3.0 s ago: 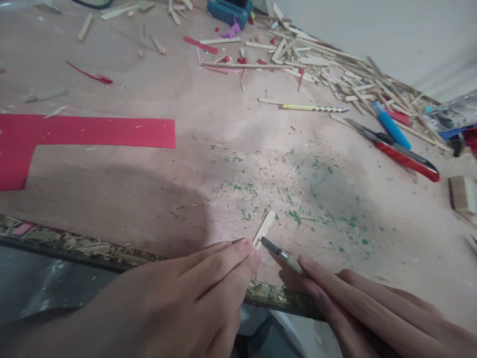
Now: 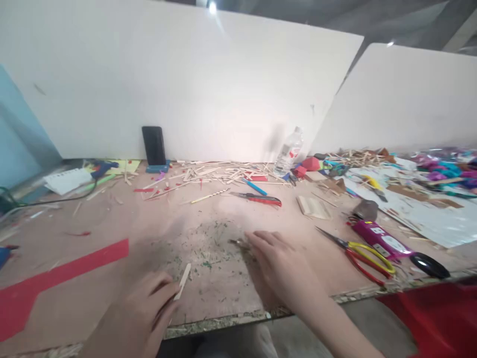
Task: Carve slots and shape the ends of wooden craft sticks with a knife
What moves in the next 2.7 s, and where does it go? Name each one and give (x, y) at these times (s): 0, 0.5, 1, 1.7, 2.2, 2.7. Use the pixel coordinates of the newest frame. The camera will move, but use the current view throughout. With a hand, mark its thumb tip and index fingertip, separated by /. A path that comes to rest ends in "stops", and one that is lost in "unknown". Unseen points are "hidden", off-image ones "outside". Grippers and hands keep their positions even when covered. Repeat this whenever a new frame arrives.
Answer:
wooden craft stick: (183, 281) (177, 253) (155, 174) (158, 181) (186, 205) (180, 202)
slim craft carving knife: (243, 245) (250, 206) stops
left hand: (169, 296)/(179, 299) (177, 261)/(170, 256) (164, 175)/(159, 172) (164, 188)/(158, 182) (189, 210)/(186, 203) (180, 204)/(177, 198)
right hand: (244, 255)/(244, 242) (259, 228)/(257, 222) (280, 152)/(280, 148) (257, 196)/(258, 191) (239, 199)/(240, 192) unknown

